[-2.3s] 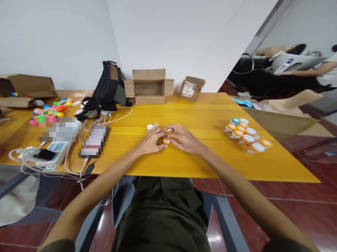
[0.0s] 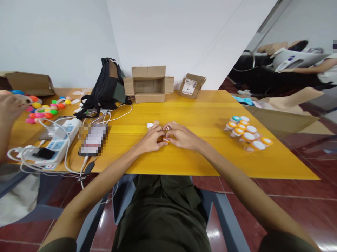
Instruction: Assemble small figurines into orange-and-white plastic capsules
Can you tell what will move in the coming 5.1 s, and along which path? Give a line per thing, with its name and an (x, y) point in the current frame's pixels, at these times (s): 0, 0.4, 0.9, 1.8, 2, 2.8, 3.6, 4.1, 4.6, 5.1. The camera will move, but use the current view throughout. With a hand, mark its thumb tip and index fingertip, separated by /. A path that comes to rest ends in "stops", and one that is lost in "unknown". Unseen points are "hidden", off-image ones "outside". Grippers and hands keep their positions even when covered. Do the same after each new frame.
white round capsule lid: (150, 125) (150, 125) (150, 125) (150, 125) (150, 126) (154, 127) (157, 125) (162, 132) (164, 134) (168, 138)
left hand: (167, 143)/(167, 140) (167, 143)/(166, 141) (167, 143)/(166, 141) (167, 143)/(167, 140) (165, 136)/(164, 131) (155, 130)/(157, 127) (158, 126)/(160, 122) (164, 137)/(165, 130) (166, 137)/(167, 131) (166, 140)/(171, 137)
right hand: (165, 139)/(165, 143) (166, 139)/(165, 142) (166, 139)/(165, 142) (167, 138)/(166, 142) (167, 132)/(165, 134) (166, 145)/(163, 137) (163, 145)/(163, 140) (163, 146)/(166, 142) stops

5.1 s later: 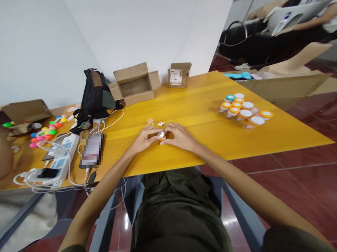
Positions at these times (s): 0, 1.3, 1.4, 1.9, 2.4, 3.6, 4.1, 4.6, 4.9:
orange capsule base: (162, 140) hidden hidden hidden hidden (162, 132) stops
right hand: (159, 143)/(162, 138) (161, 144)/(163, 138) (161, 144)/(163, 138) (165, 140)/(164, 137) (164, 140)/(161, 141) (164, 137)/(162, 133) stops

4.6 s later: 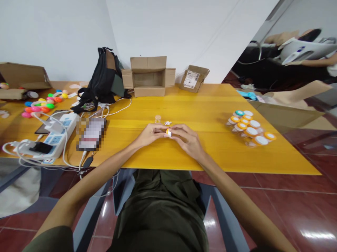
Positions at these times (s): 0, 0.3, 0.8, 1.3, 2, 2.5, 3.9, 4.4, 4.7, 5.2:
right hand: (171, 136)/(165, 133) (171, 135)/(166, 130) (169, 135)/(167, 133) (171, 133)/(168, 129) (172, 133)/(170, 129) (172, 134)/(170, 129) (168, 134)/(166, 127) (168, 135)/(163, 129) (166, 138)/(161, 132) (165, 138)/(162, 134)

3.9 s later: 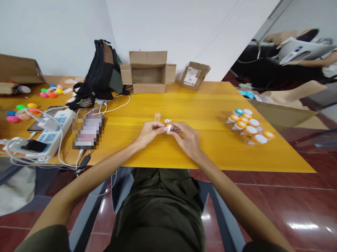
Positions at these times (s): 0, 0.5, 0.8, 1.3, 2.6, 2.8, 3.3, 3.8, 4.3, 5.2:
orange capsule base: (168, 127) (167, 130) (166, 134) hidden (166, 129) (166, 128) (165, 130) stops
left hand: (170, 129)/(168, 130) (169, 132)/(167, 126) (167, 139)/(168, 129) (167, 139)/(168, 127) (169, 136)/(167, 127) stops
right hand: (168, 132)/(165, 125) (167, 133)/(163, 127) (165, 136)/(161, 131) (165, 136)/(162, 132) (174, 128)/(174, 130) (171, 132)/(171, 134) (169, 129)/(167, 130) (169, 130)/(162, 132) stops

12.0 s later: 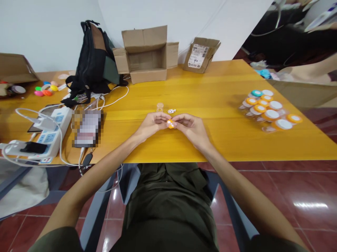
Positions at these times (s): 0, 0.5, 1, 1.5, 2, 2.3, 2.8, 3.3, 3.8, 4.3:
white round capsule lid: hidden (176, 122) (178, 121) (177, 117) (171, 120) (171, 121) (172, 123) (173, 125) (174, 128) (174, 129)
left hand: (172, 126)/(171, 121) (173, 129)/(170, 119) (171, 128)/(169, 119) (173, 129)/(170, 120) (174, 129)/(172, 120) (174, 130)/(172, 120) (173, 131)/(173, 122) (174, 133)/(173, 124) (173, 135)/(174, 126) (173, 135)/(173, 128)
right hand: (168, 123)/(171, 123) (171, 120)/(171, 121) (178, 127)/(175, 127) (177, 116)/(178, 119) (172, 123)/(170, 125) (174, 125)/(168, 128) (173, 125)/(166, 127) (175, 126)/(164, 126) (177, 128)/(166, 130) (177, 130)/(168, 132)

